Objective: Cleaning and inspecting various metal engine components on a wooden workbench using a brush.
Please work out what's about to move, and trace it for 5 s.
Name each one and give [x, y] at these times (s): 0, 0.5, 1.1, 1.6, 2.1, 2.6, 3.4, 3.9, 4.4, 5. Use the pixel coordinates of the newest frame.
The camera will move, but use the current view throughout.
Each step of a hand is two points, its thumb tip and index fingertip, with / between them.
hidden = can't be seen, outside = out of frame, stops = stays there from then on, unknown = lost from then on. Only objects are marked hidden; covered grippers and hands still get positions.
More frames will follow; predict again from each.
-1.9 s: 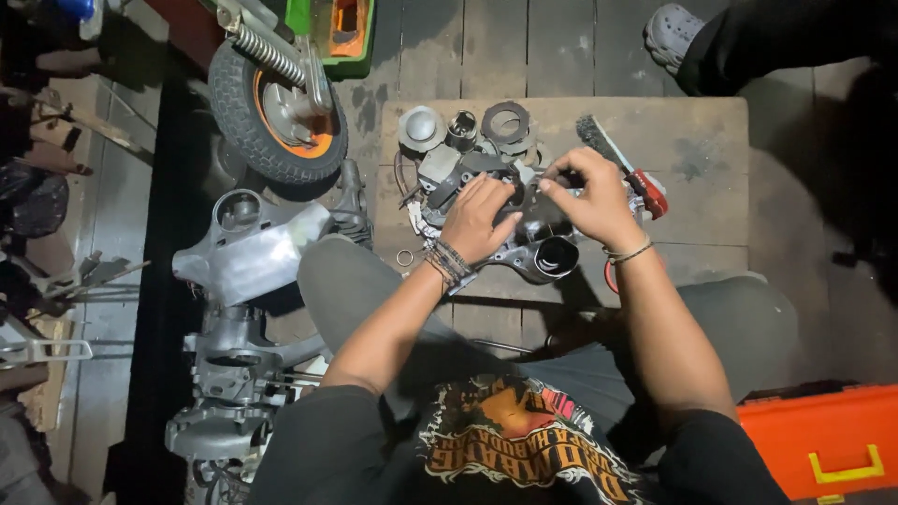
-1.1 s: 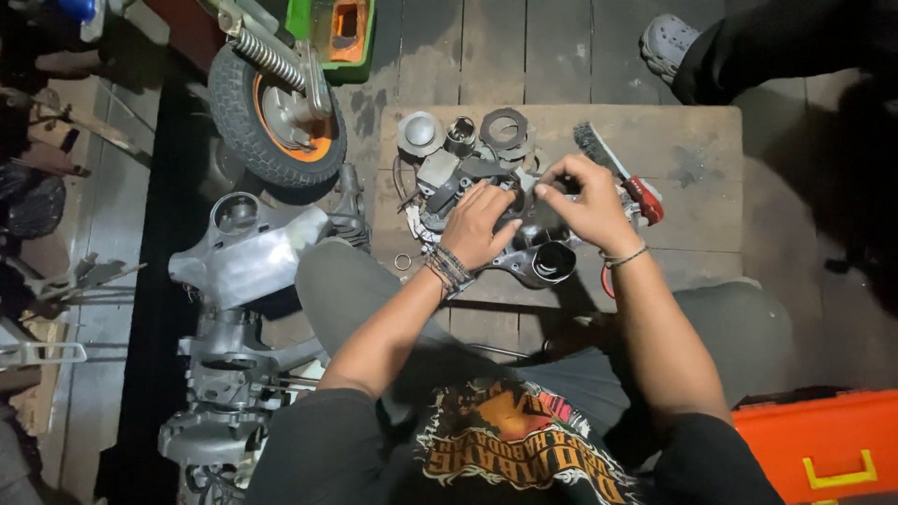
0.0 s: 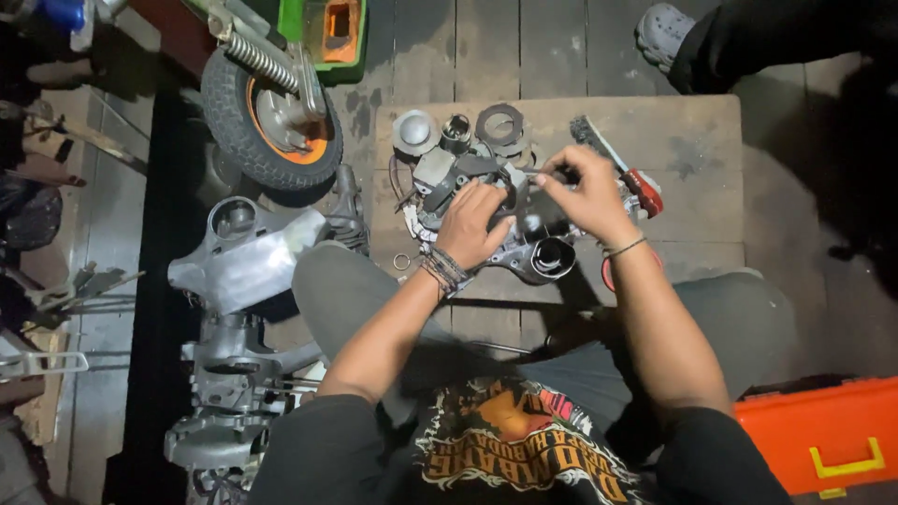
grey metal engine crankcase: [511, 233] [507, 232] [501, 245] [472, 259] [461, 262] [477, 244] [513, 228] [522, 223] [517, 229] [515, 229]
small thin metal tool: [537, 173] [531, 178] [517, 188] [455, 174] [449, 186] [461, 170] [543, 172] [558, 163] [535, 171] [546, 170]
left hand: [514, 217]/[509, 195] [503, 214]/[497, 194] [485, 224]/[477, 207] [442, 231]/[435, 202] [428, 247]/[422, 216] [440, 227]/[433, 205] [510, 217]/[509, 190] [524, 208]/[518, 186] stops
right hand: [539, 178]/[545, 172] [532, 185]/[544, 180] [522, 181]/[531, 182] [450, 177]/[460, 174] [444, 188]/[453, 183] [467, 173]/[485, 164] [544, 176]/[549, 165] [562, 164]/[569, 156] [532, 178]/[539, 169] [543, 172]/[550, 162]

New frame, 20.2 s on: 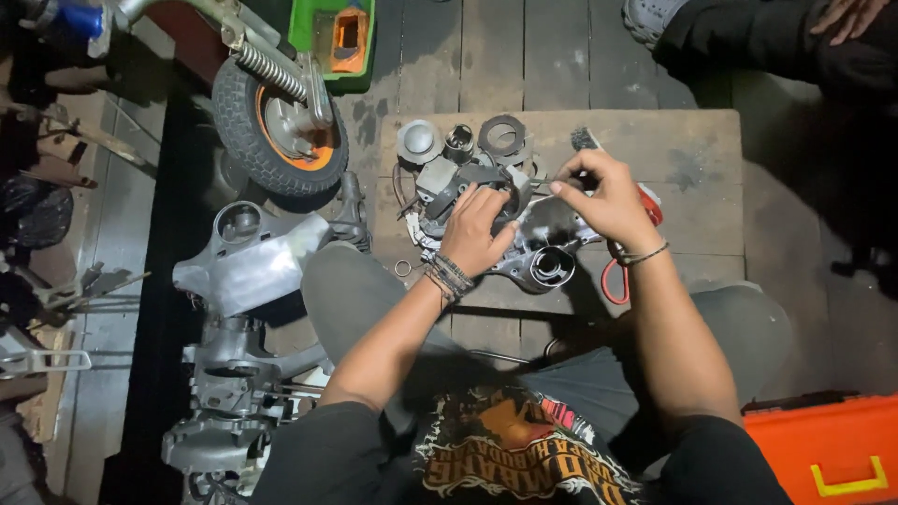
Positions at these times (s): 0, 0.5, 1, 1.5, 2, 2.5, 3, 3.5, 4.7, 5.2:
grey metal engine crankcase: [514, 240] [515, 241] [515, 241] [514, 241] [511, 240] [496, 248] [497, 241] [512, 233] stops
small thin metal tool: [546, 184] [541, 186] [545, 184] [544, 183] [534, 189] [506, 188] [493, 178] [531, 172] [531, 187] [540, 179]
left hand: [517, 221]/[511, 199] [519, 221]/[514, 201] [517, 219]/[511, 197] [518, 220]/[513, 200] [511, 223]/[506, 198] [476, 229]/[469, 209] [480, 220]/[470, 198] [502, 216]/[500, 201] [521, 213]/[510, 200] [517, 210]/[505, 198]
right hand: [551, 186]/[559, 178] [537, 194]/[545, 188] [550, 190]/[557, 182] [545, 191]/[552, 183] [529, 197]/[541, 189] [504, 190]/[516, 189] [490, 184]/[495, 173] [529, 177]/[541, 165] [525, 192]/[532, 184] [542, 182]/[549, 172]

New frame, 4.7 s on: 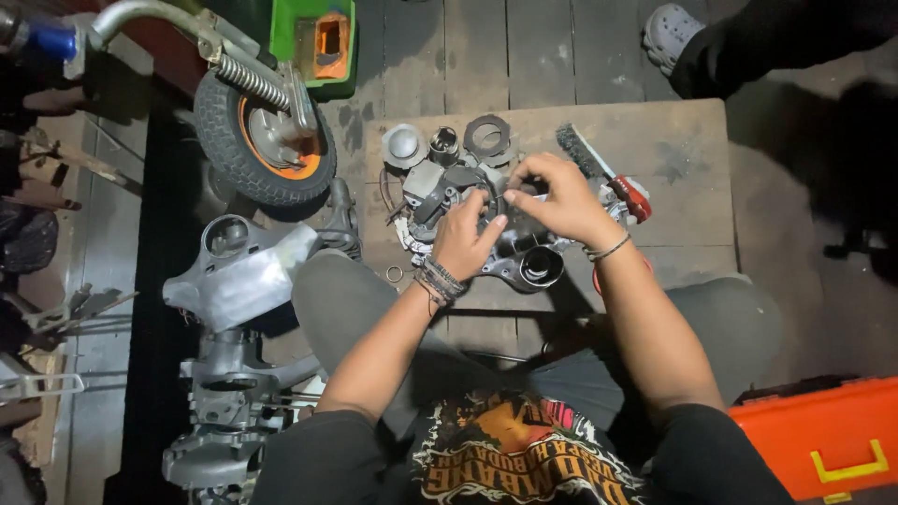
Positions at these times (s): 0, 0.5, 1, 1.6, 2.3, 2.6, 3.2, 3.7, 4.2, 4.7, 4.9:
grey metal engine crankcase: [502, 238] [500, 240] [500, 240] [494, 237] [491, 234] [491, 235] [494, 234] [487, 236] stops
small thin metal tool: [514, 189] [522, 181] [510, 192] [509, 181] [502, 191] [501, 192] [500, 191] [498, 187] [483, 188] [483, 197] [485, 196]
left hand: [505, 216]/[494, 203] [500, 214]/[488, 201] [497, 215]/[485, 201] [491, 207]/[485, 203] [478, 199]/[477, 196] [475, 201]/[473, 196] [479, 200]/[474, 196] [456, 192]/[457, 181] [460, 184]/[458, 161] [456, 195]/[463, 175] [457, 198]/[463, 181]
right hand: [507, 195]/[513, 187] [524, 184]/[531, 173] [505, 200]/[510, 192] [513, 188]/[518, 178] [503, 196]/[508, 188] [499, 199]/[505, 191] [501, 199]/[504, 189] [504, 197]/[506, 188] [489, 192]/[489, 184] [489, 204]/[485, 195] [488, 203]/[491, 197]

